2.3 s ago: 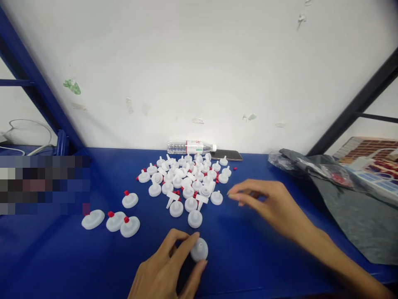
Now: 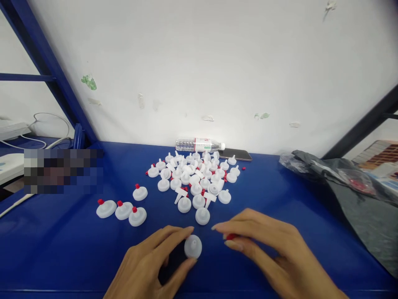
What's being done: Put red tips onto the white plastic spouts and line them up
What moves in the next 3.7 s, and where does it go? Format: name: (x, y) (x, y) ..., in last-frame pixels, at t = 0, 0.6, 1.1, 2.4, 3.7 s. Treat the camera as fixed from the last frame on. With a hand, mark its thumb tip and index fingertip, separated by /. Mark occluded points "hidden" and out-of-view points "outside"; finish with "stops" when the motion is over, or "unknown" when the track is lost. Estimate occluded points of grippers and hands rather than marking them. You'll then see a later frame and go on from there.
white plastic spout: (193, 247) (194, 253) (159, 197) stops
white plastic spout: (225, 197) (225, 197) (225, 197) (196, 252) (184, 240)
small red tip: (231, 238) (197, 249) (159, 191) stops
left hand: (190, 257)/(195, 232) (192, 260)/(194, 221) (147, 215)/(148, 199) (196, 258)/(202, 241) (187, 247)/(189, 223)
right hand: (227, 241)/(214, 237) (193, 250)/(187, 249) (236, 204)/(230, 196) (210, 228)/(202, 226) (212, 200)/(208, 199)

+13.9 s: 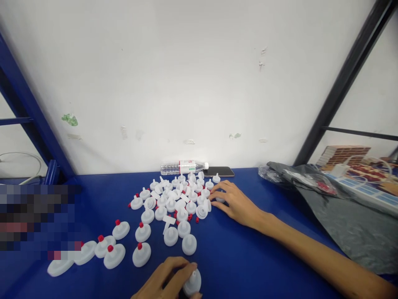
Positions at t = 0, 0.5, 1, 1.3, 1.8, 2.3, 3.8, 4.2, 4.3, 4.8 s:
white plastic spout: hidden hidden (191, 279) (191, 278) (190, 282) (190, 282) (142, 253) stops
small red tip: hidden (218, 217) (228, 218) (212, 238) (201, 255) (189, 273) (141, 245) stops
small red tip: hidden hidden hidden hidden hidden hidden (194, 221) (196, 223) (198, 223) (188, 265)
right hand: (212, 203)/(208, 202) (216, 207)/(213, 206) (230, 216)/(226, 220) (212, 234)/(208, 237) (188, 279)/(181, 289) (185, 278)/(187, 272) (198, 264)/(186, 250) (200, 225)/(195, 224) (201, 225)/(198, 225) (188, 268)/(181, 267)

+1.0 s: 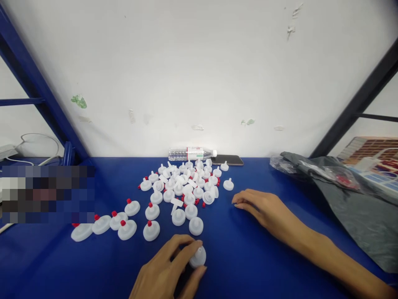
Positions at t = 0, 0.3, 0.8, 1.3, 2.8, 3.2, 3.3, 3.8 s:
white plastic spout: (197, 256) (197, 255) (196, 259) (196, 259) (151, 230) stops
small red tip: (234, 204) (219, 222) (208, 236) (195, 252) (150, 222) stops
small red tip: hidden hidden hidden hidden (201, 205) (202, 207) (204, 207) (195, 245)
left hand: (194, 265)/(202, 246) (194, 267)/(200, 236) (194, 268)/(192, 226) (198, 270)/(197, 235) unknown
right hand: (237, 203)/(233, 206) (220, 219)/(214, 221) (194, 256)/(188, 265) (192, 255)/(194, 251) (204, 245)/(193, 230) (206, 209)/(202, 207) (207, 209)/(204, 209) (195, 247)/(188, 245)

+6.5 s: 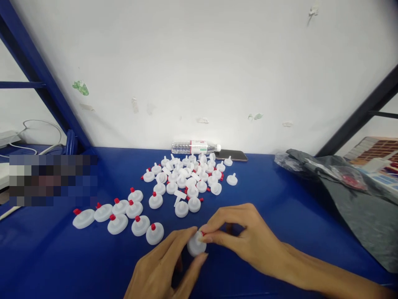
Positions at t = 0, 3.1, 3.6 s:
white plastic spout: (197, 243) (156, 216) (156, 216)
small red tip: (203, 234) (155, 210) (155, 210)
right hand: (201, 239)/(198, 240) (248, 212)/(242, 201) (230, 202)/(228, 200)

